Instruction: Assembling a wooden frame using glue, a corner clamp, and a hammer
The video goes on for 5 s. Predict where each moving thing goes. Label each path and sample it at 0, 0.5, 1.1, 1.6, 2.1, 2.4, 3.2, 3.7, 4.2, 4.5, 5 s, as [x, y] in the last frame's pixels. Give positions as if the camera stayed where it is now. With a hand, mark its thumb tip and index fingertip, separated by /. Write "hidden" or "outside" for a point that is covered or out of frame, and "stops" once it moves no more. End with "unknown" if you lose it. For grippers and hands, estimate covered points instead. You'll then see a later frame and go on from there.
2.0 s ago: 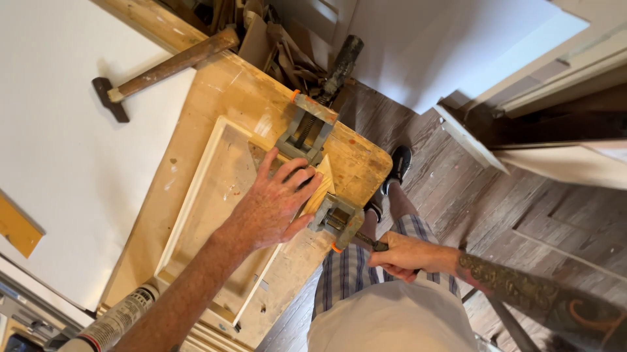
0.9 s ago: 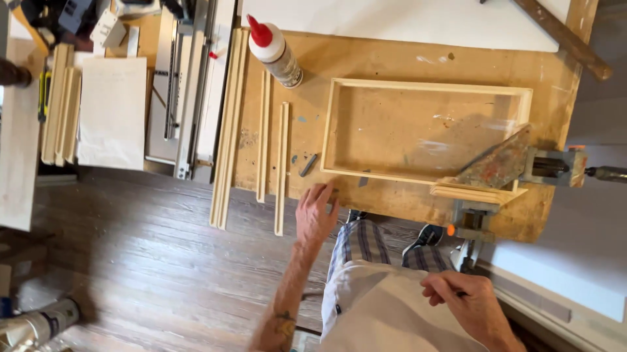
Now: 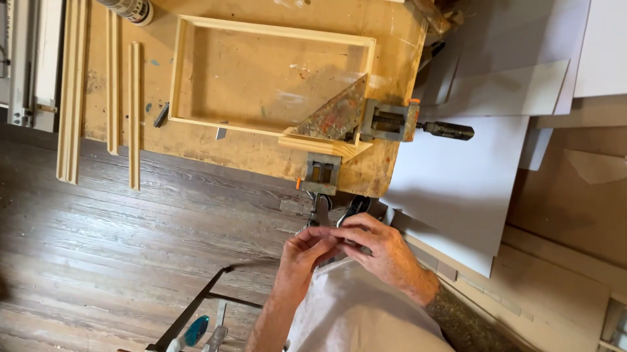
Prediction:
wooden-handled hammer: [429, 12] [429, 12] [429, 12] [429, 12] [429, 12] [429, 12] [429, 12] outside [473, 27] [427, 169] [409, 185]
small strip of brad nails: [331, 233] [341, 234] [340, 236] [307, 204] [278, 176] [263, 162] stops
single thin nail: hidden hidden [336, 240] [337, 199] [365, 146] [349, 141] [354, 141] hidden hidden hidden hidden
left hand: [333, 241]/[335, 232] [345, 244]/[338, 224] [337, 240]/[334, 226] [265, 182]/[265, 177] [274, 168]/[270, 156] [344, 144]/[343, 142] [349, 143]/[348, 148] [351, 143]/[347, 146] [352, 150]/[348, 150] [344, 150]/[345, 152] [344, 148]/[345, 153]
right hand: [341, 250]/[334, 228] [343, 241]/[337, 235] [332, 248]/[330, 241] [342, 201]/[347, 204] [370, 151]/[365, 145] [357, 141]/[353, 137] [359, 140]/[357, 136] outside [477, 90]/[465, 89] [446, 216]/[440, 206] [426, 227]/[424, 219]

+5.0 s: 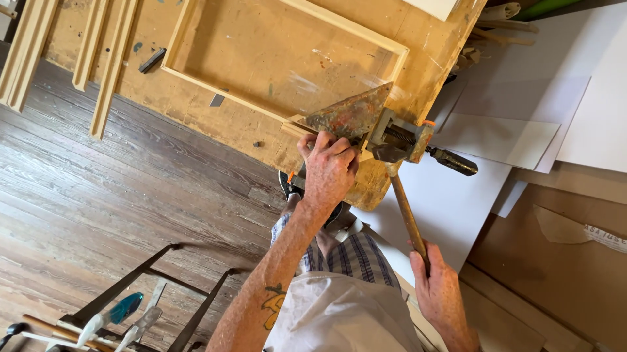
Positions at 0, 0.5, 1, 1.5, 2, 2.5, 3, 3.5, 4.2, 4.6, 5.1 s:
wooden-handled hammer: [405, 207] [398, 204] [399, 205] [409, 209] [431, 219] [403, 206] [436, 204] [404, 205] [435, 208] [442, 194] outside
left hand: [353, 153]/[353, 159] [353, 158]/[353, 157] [346, 164]/[354, 165] [351, 158]/[353, 160] [359, 170]/[359, 106] [357, 168]/[358, 106] [366, 166]/[358, 106] [360, 169]/[359, 106] [368, 167]/[358, 105] [364, 168]/[361, 106] [361, 169]/[370, 156]
right hand: [414, 254]/[411, 244] [409, 251]/[407, 241] [409, 252]/[406, 241] [420, 260]/[412, 250] [434, 274]/[427, 258] [411, 252]/[410, 249] [426, 259]/[422, 254] [406, 246]/[407, 250] [424, 252]/[424, 244] [444, 248]/[435, 243] [457, 39]/[471, 24]

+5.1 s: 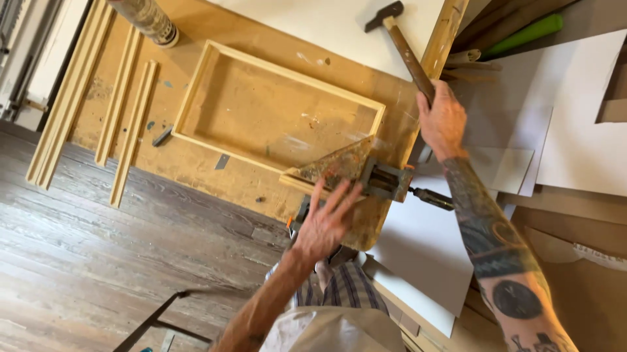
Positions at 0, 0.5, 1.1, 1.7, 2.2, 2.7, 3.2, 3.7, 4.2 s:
black clamp screw handle: hidden [290, 266] [280, 267] [284, 280] [289, 277] [281, 275] [287, 280] [289, 282] hidden
black clamp screw handle: [434, 199] [421, 195] [421, 201] [438, 203] stops
left hand: [349, 216]/[355, 204] [315, 263]/[300, 270] [304, 261]/[301, 254] [307, 276]/[285, 264] [295, 278]/[293, 270] [294, 276]/[280, 258] [284, 268]/[290, 294] [292, 275]/[303, 280] [347, 202]/[298, 168]
right hand: [420, 96]/[430, 83] [402, 211]/[419, 212] [409, 203]/[421, 216] [452, 181]/[427, 214] [436, 207]/[440, 199] [452, 185]/[423, 219] [437, 209]/[446, 197] [441, 202]/[441, 195] [441, 202]/[440, 195]

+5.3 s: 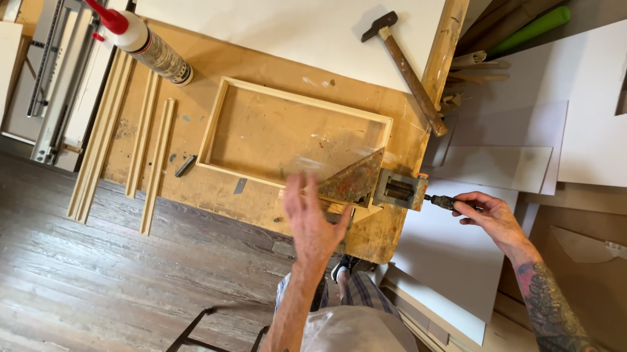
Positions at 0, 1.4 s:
rectangular wooden frame: [294, 141] [281, 133]
paint-stained triangular plate: [353, 180] [302, 140]
short mitred wood offcut: [338, 208] [314, 203]
left hand: [355, 204]/[309, 171] [274, 168]/[288, 155]
right hand: [457, 206]/[456, 202] [391, 88]/[386, 80]

